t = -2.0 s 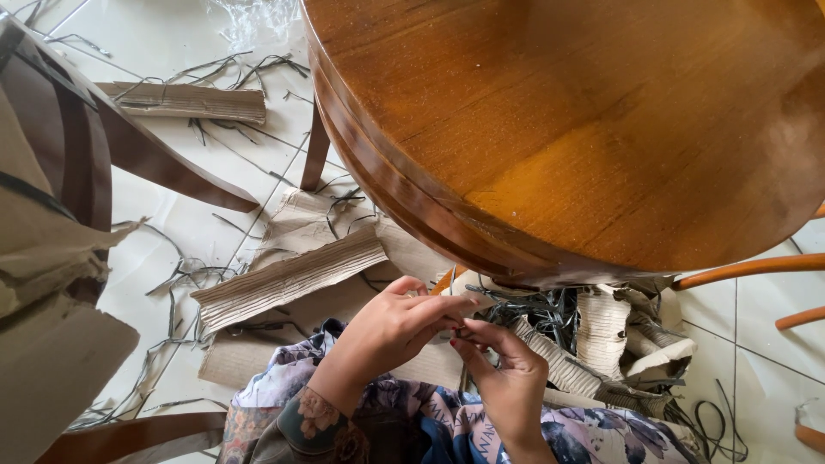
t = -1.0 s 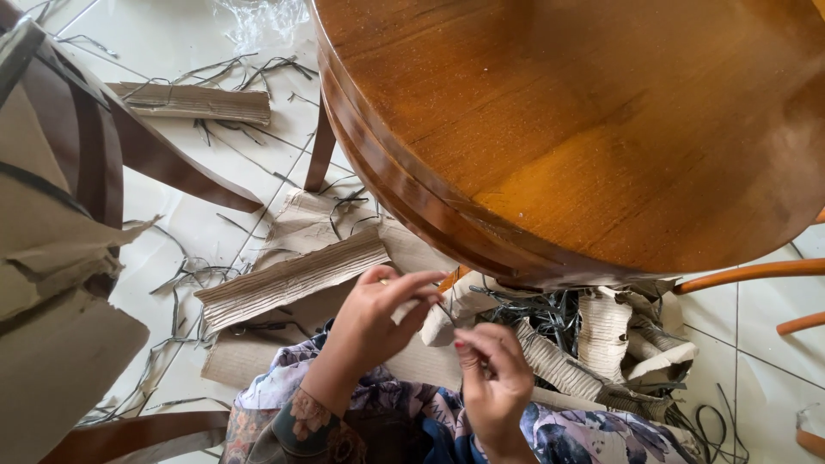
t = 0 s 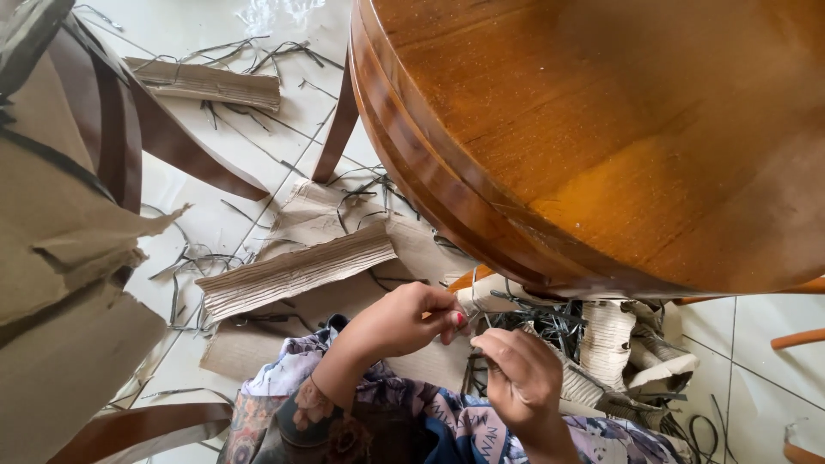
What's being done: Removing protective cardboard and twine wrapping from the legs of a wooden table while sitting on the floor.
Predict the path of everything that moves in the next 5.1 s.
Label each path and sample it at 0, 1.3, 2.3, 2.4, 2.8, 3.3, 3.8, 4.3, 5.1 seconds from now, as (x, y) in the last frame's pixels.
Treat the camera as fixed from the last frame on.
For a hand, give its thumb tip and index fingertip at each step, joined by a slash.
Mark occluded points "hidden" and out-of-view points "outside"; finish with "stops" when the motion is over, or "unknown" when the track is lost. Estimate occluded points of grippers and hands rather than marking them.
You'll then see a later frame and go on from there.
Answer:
dark twine strand: (469, 322) (478, 321) (479, 316) (479, 316) (478, 315) (478, 314) (485, 318) (479, 314) (491, 302)
left hand: (455, 320)/(452, 336) (465, 319)/(472, 307) (466, 324)/(472, 316) (470, 323)/(471, 313) (468, 325)/(463, 318) (472, 330)/(460, 329) (470, 331)/(479, 320) (461, 293)/(461, 283) (450, 391)/(451, 400)
right hand: (483, 350)/(475, 340) (439, 358)/(442, 343) (476, 326)/(487, 315) (477, 327)/(485, 316) (468, 330)/(474, 317) (481, 328)/(485, 320) (471, 331)/(486, 316) (484, 348)/(493, 336) (492, 346)/(491, 337)

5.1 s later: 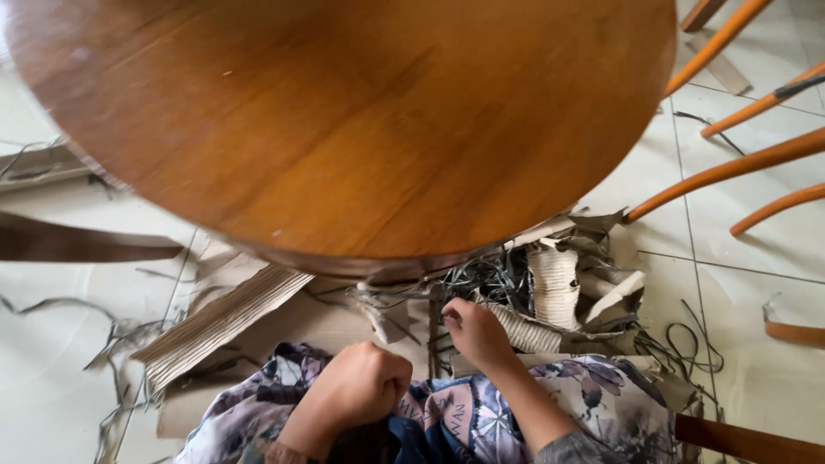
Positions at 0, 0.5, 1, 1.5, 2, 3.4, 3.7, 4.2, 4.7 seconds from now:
dark twine strand: hidden (441, 333) (459, 325) (405, 358) (425, 290) (384, 304) (385, 310) (392, 329) (384, 333)
left hand: (387, 390)/(391, 397) (365, 399)/(349, 403) (383, 367)/(393, 340) (378, 357)/(382, 351) (386, 322)/(364, 282) (354, 324)/(350, 325) (371, 353)/(372, 354) (378, 349)/(395, 330) (371, 340)/(380, 334)
right hand: (447, 322)/(444, 314) (442, 331)/(472, 332) (470, 322)/(467, 327) (437, 366)/(439, 373) (475, 294)/(475, 288) (397, 312)/(406, 324) (394, 316)/(399, 322) (375, 359)/(369, 353) (390, 338)/(388, 322)

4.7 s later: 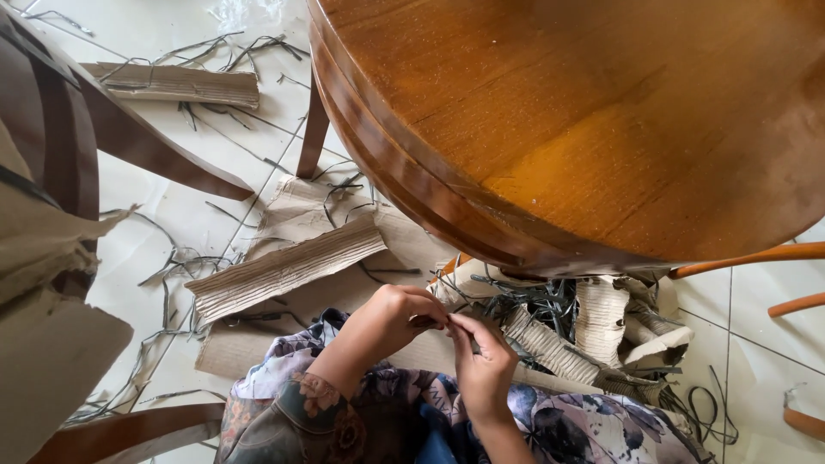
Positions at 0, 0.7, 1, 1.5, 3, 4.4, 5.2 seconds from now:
dark twine strand: (447, 322) (439, 316) (437, 316) (448, 312) (455, 300) (454, 309) (449, 307)
left hand: (435, 326)/(447, 322) (425, 332)/(437, 327) (421, 319)/(429, 314) (425, 308)/(428, 312) (444, 298)/(443, 295) (447, 307)/(449, 306) (441, 309)/(447, 304)
right hand: (449, 329)/(451, 314) (458, 312)/(451, 330) (455, 326)/(440, 315) (467, 339)/(464, 319) (468, 328)/(459, 314) (413, 339)/(418, 326) (454, 316)/(455, 307)

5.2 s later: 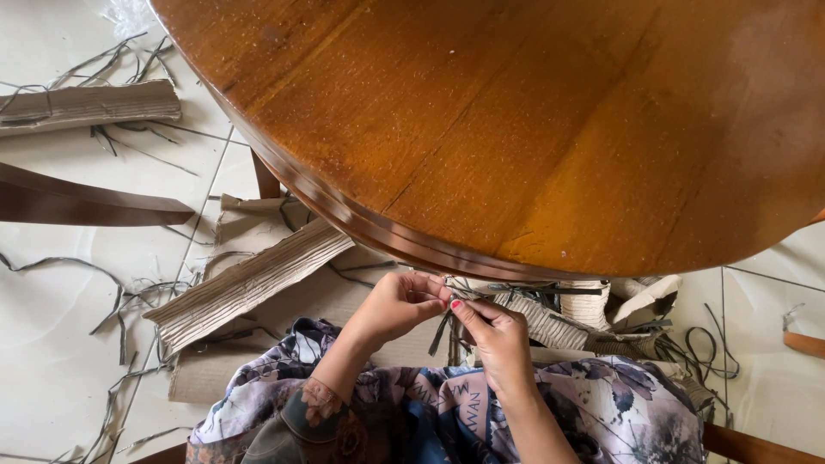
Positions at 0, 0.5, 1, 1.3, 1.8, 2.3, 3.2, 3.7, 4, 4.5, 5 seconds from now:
folded corrugated cardboard sleeve: (544, 356) (544, 356) (544, 356) (544, 356) (544, 356) (544, 356) (544, 356) (482, 346) (459, 354) (368, 353) (356, 349)
dark twine strand: (450, 304) (454, 300) (452, 298) (457, 300) (457, 301) (465, 299) (473, 280) (473, 280) (473, 280) hidden hidden
left hand: (442, 308)/(447, 301) (447, 300)/(446, 306) (447, 310)/(440, 311) (449, 312)/(444, 304) (443, 314)/(444, 304) (435, 288)/(430, 274) (441, 369)/(432, 346) (487, 362)/(493, 337) (442, 373)/(451, 345) (338, 362)/(332, 343) (342, 358)/(336, 353)
right hand: (456, 310)/(455, 301) (460, 313)/(463, 303) (457, 316)/(463, 304) (459, 315)/(474, 299) (458, 315)/(468, 305) (475, 315)/(473, 306) (504, 346)/(463, 315) (508, 355)/(508, 344) (480, 360)/(483, 348) (488, 327)/(490, 311) (486, 300)/(487, 313)

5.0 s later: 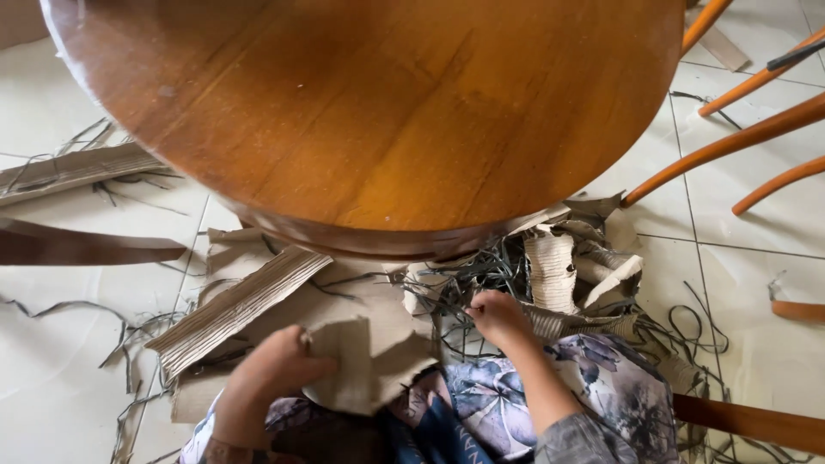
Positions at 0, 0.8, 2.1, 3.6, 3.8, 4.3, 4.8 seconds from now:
folded corrugated cardboard sleeve: (343, 363) (251, 320) stops
dark twine strand: (462, 320) (452, 298) (428, 313) (432, 312) (434, 309) (436, 314) (431, 318)
left hand: (328, 372)/(324, 369) (394, 291)/(403, 250) (419, 322)/(423, 320) (395, 302)/(406, 308) (396, 295)/(409, 299) (402, 306)/(410, 304) (416, 316)/(424, 323)
right hand: (470, 308)/(474, 322) (451, 272)/(454, 288) (439, 332)/(426, 318) (441, 324)/(445, 322) (445, 322)/(455, 327) (439, 328)/(439, 324) (435, 332)/(435, 325)

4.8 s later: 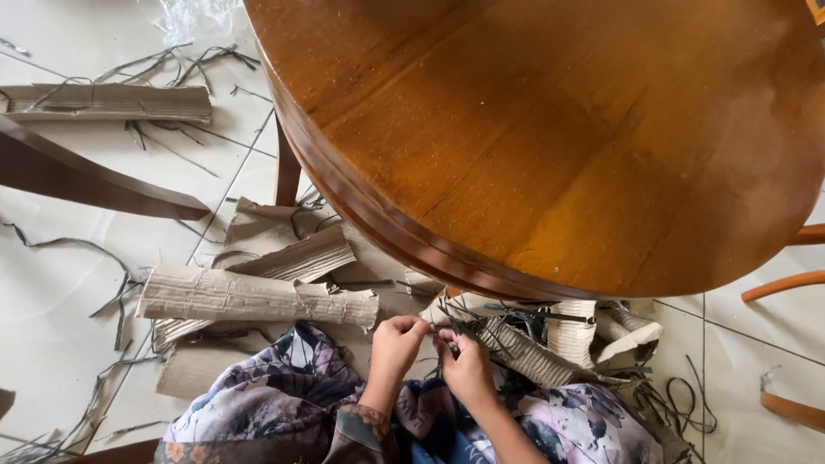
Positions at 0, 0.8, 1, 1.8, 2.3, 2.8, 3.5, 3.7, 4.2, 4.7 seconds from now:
right hand: (437, 345)/(438, 338) (429, 339)/(425, 341) (430, 344)/(431, 340) (427, 340)/(425, 333) (425, 337)/(419, 341) (426, 337)/(420, 340) (429, 339)/(428, 335) (433, 337)/(433, 332) (436, 332)/(440, 324) (432, 334)/(432, 328)

